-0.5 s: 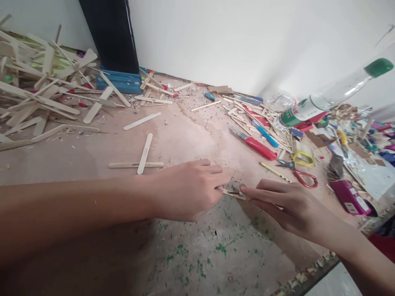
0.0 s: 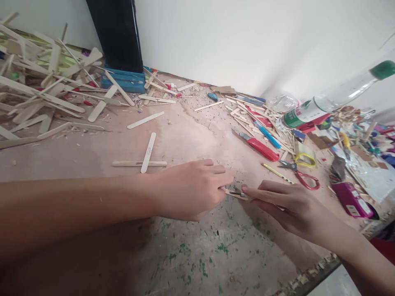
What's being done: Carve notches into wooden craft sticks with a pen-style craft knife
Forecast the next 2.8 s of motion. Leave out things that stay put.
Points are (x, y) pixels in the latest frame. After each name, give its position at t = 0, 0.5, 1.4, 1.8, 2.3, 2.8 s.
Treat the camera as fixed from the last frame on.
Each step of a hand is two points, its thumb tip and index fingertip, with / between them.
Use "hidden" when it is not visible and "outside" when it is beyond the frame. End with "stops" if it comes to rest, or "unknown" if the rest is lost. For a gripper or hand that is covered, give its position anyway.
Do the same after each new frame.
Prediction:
right hand: (256, 202)/(235, 190) (267, 200)/(240, 192) (274, 205)/(244, 192) (264, 204)/(246, 193) (260, 203)/(241, 191) (266, 201)/(242, 192)

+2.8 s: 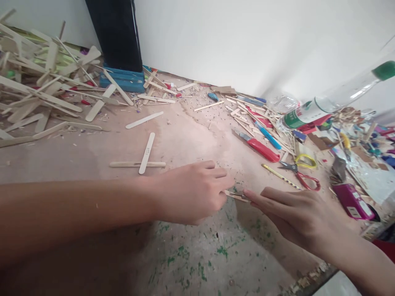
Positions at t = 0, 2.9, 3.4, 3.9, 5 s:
left hand: (213, 197)/(208, 201) (209, 203)/(209, 205) (213, 202)/(206, 206) stops
right hand: (266, 203)/(242, 194) (249, 196)/(254, 210) (255, 200)/(236, 195) (252, 200)/(239, 205) (252, 200)/(234, 197)

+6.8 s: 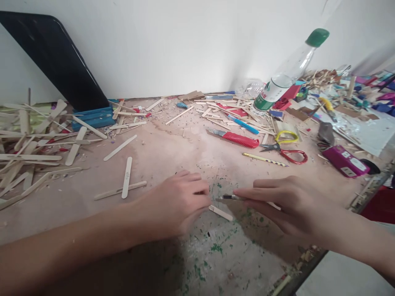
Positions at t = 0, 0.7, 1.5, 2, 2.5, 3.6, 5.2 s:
pen-style craft knife: (236, 197) (227, 190) (223, 186) stops
wooden craft stick: (215, 210) (213, 190) stops
left hand: (206, 203)/(203, 212) (194, 189)/(208, 196) (191, 200)/(206, 198) (193, 198)/(207, 200) (191, 198)/(207, 199) stops
right hand: (246, 203)/(233, 203) (236, 195)/(222, 191) (234, 189)/(221, 189) unknown

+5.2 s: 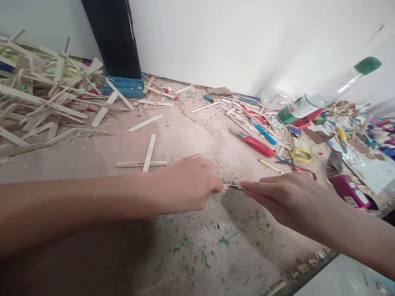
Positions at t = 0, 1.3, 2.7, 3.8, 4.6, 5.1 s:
pen-style craft knife: (239, 187) (241, 199) (234, 197) stops
wooden craft stick: (227, 187) (228, 207) (222, 205) stops
left hand: (204, 188)/(216, 196) (231, 217)/(220, 200) (227, 221)/(218, 196) (227, 219)/(215, 206) (229, 218)/(219, 202) (227, 218)/(217, 202)
right hand: (248, 191)/(239, 192) (256, 205)/(239, 198) (260, 196)/(237, 198) (257, 199)/(239, 201) (259, 198)/(237, 199) (258, 202)/(235, 196)

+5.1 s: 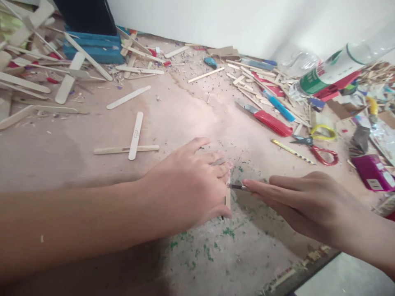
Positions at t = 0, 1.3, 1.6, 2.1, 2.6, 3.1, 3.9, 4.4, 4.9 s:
pen-style craft knife: (243, 187) (242, 187) (243, 187) (246, 190) (248, 190) (246, 188) (245, 188) (246, 190) (263, 197)
wooden craft stick: (228, 195) (228, 194) (228, 194) (230, 195) (231, 195) (231, 195) (230, 196) (230, 195) (247, 191)
left hand: (234, 209)/(222, 190) (236, 208)/(223, 182) (236, 209)/(226, 179) (245, 211)/(229, 175) (248, 212)/(231, 175) (248, 212)/(231, 175) (245, 214)/(232, 175) (245, 213)/(231, 175) (227, 182)/(230, 184)
right hand: (273, 192)/(244, 185) (270, 195)/(244, 185) (263, 195)/(243, 186) (266, 200)/(245, 194) (262, 198)/(242, 188) (258, 195)/(239, 187) (258, 198)/(240, 186) (259, 197)/(240, 188) (277, 204)/(254, 191)

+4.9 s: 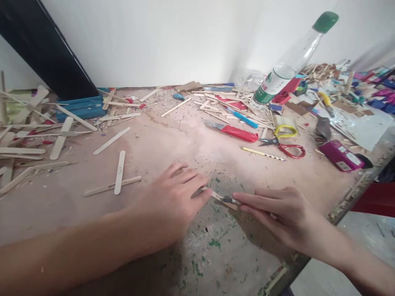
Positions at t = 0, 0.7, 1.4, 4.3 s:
pen-style craft knife: (234, 201) (230, 202) (231, 200) (260, 173)
left hand: (201, 195)/(208, 196) (196, 197)/(207, 200) (199, 198)/(206, 201) (210, 183)/(211, 170)
right hand: (246, 205)/(227, 198) (241, 207)/(224, 201) (241, 206)/(224, 199) (354, 97)/(296, 156)

